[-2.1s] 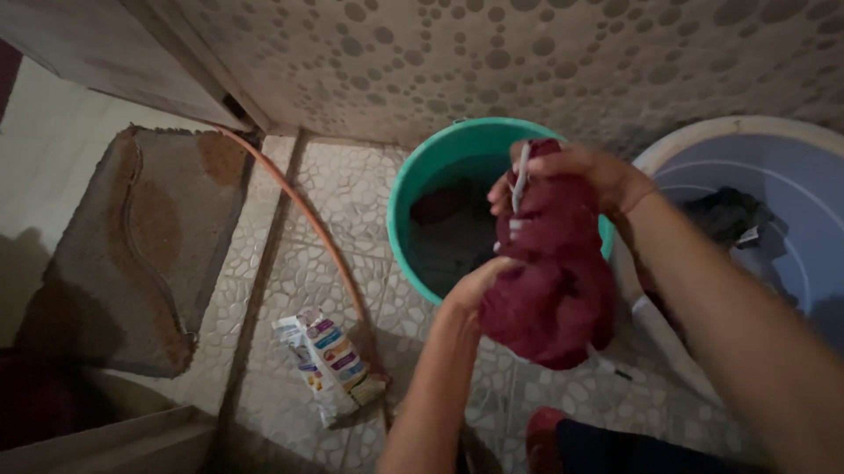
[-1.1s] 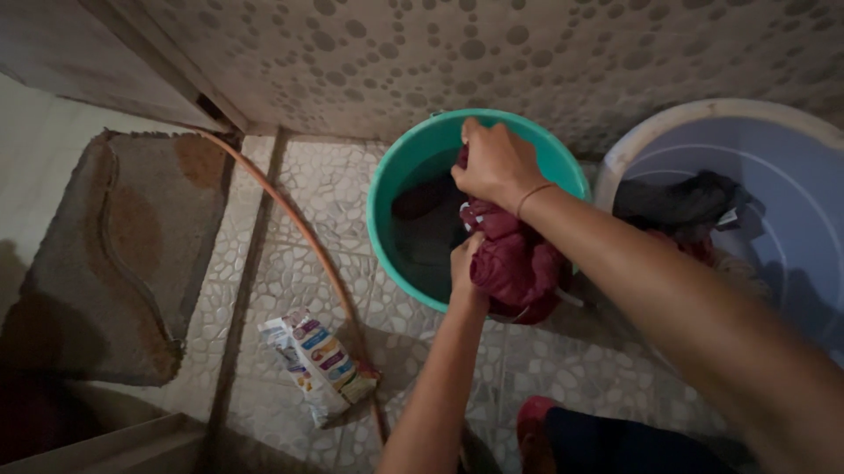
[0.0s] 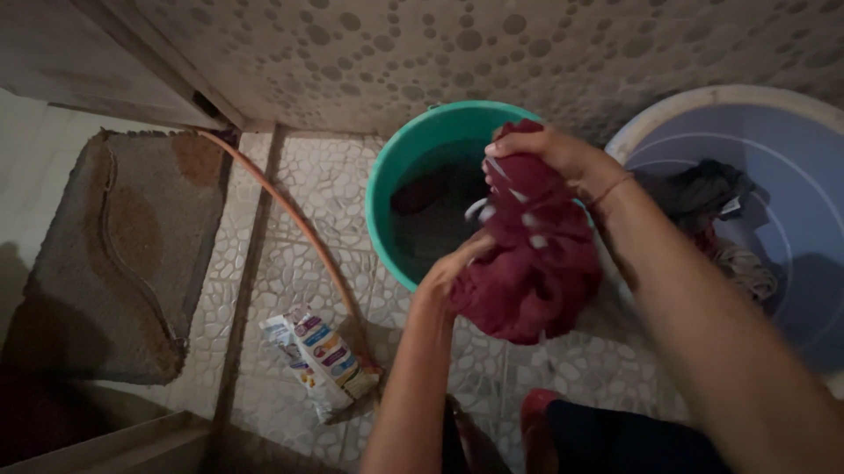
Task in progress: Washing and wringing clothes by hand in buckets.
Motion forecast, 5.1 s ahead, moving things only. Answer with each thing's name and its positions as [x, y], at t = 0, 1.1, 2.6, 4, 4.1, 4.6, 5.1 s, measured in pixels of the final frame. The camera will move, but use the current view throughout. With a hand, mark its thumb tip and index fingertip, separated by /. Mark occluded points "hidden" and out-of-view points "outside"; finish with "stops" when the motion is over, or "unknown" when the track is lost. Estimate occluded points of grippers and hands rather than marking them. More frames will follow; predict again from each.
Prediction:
maroon garment with white stripes and drawstring: [530, 241] [522, 240] [704, 205] [671, 223] stops
dark purple garment: [422, 200] [422, 200] [422, 200] [422, 200] [459, 230] [466, 238] [463, 230]
left hand: [486, 239]/[503, 229] [488, 226]/[482, 231] [539, 185]/[559, 169] [449, 266]/[426, 247] [444, 270]/[430, 251] [443, 267]/[422, 242] [440, 267]/[420, 230]
right hand: [496, 147]/[489, 152] [478, 126]/[497, 136] [751, 206]/[727, 186] [483, 273]/[480, 243] [476, 281]/[463, 258] [476, 259]/[470, 248] [449, 252]/[446, 217]

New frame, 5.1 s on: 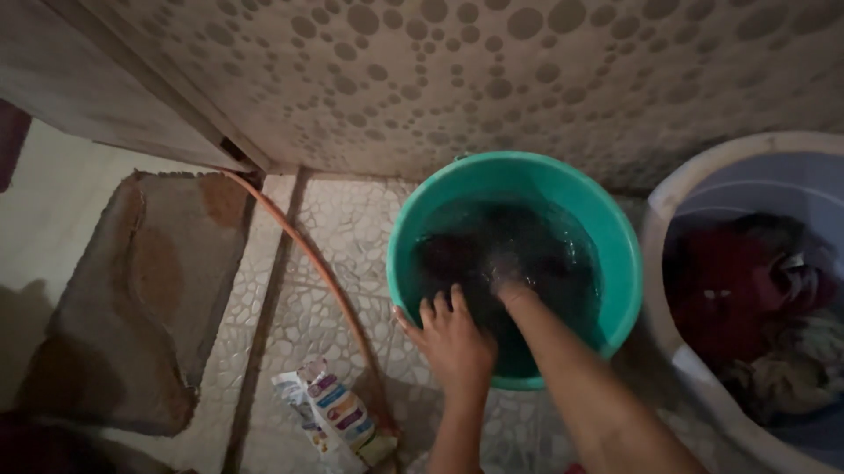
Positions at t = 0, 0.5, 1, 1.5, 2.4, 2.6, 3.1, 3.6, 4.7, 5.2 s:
dark purple garment: [494, 279] [506, 289] [503, 290] [507, 291] [511, 296] [512, 312] [498, 292] [528, 306] [550, 289] [512, 294]
right hand: [480, 302]/[476, 264] [502, 285]/[505, 267] [502, 297]/[508, 282] [515, 285]/[520, 259] [470, 290]/[470, 279] [482, 285]/[485, 279] [496, 315]/[449, 241] [474, 285]/[472, 271] [481, 325]/[467, 315] [487, 291]/[457, 235]

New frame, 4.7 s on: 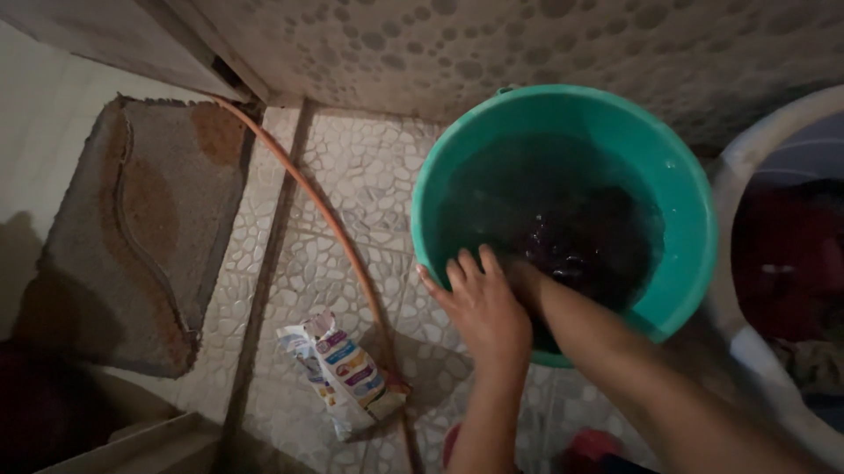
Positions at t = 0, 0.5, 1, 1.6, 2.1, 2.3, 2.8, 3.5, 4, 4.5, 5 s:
dark purple garment: [567, 250] [541, 256] [548, 255] [553, 261] [574, 246] [563, 249] [535, 231] [563, 251] [540, 243] [539, 252] [550, 264]
left hand: [494, 286]/[480, 251] [493, 288]/[475, 245] [493, 285]/[479, 246] [492, 285]/[476, 244] [493, 278]/[476, 241] [493, 280]/[476, 241] [496, 278]/[477, 236] [497, 280]/[478, 239] [493, 274]/[475, 240] [491, 278]/[473, 238] [495, 273]/[472, 229]
right hand: [490, 285]/[476, 273] [511, 251]/[482, 188] [516, 232]/[525, 214] [492, 218]/[489, 182] [492, 229]/[497, 209] [499, 234]/[488, 200] [546, 281]/[532, 259] [499, 290]/[481, 272] [502, 207]/[501, 183] [497, 196]/[502, 173] [515, 212]/[515, 206]

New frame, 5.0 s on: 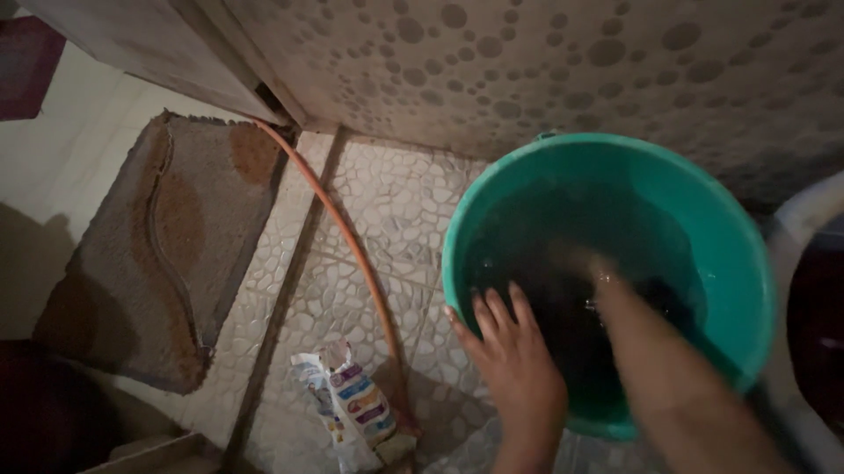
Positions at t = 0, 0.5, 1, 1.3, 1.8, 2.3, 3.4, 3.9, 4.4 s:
dark purple garment: [580, 316] [583, 285] [572, 289] [595, 288] [567, 284] [557, 296] [557, 271] [616, 305] [607, 299]
left hand: [529, 336]/[507, 287] [529, 335]/[504, 287] [521, 335]/[502, 288] [525, 333]/[504, 287] [527, 334]/[506, 286] [531, 335]/[508, 286] [525, 334]/[512, 294] [544, 325]/[528, 288] [533, 316]/[515, 277]
right hand: [546, 259]/[546, 252] [570, 286]/[548, 230] [535, 294]/[514, 242] [522, 276]/[515, 250] [562, 307]/[542, 238] [574, 308]/[584, 295] [559, 322]/[553, 314] [641, 266]/[653, 241] [705, 278]/[700, 258]

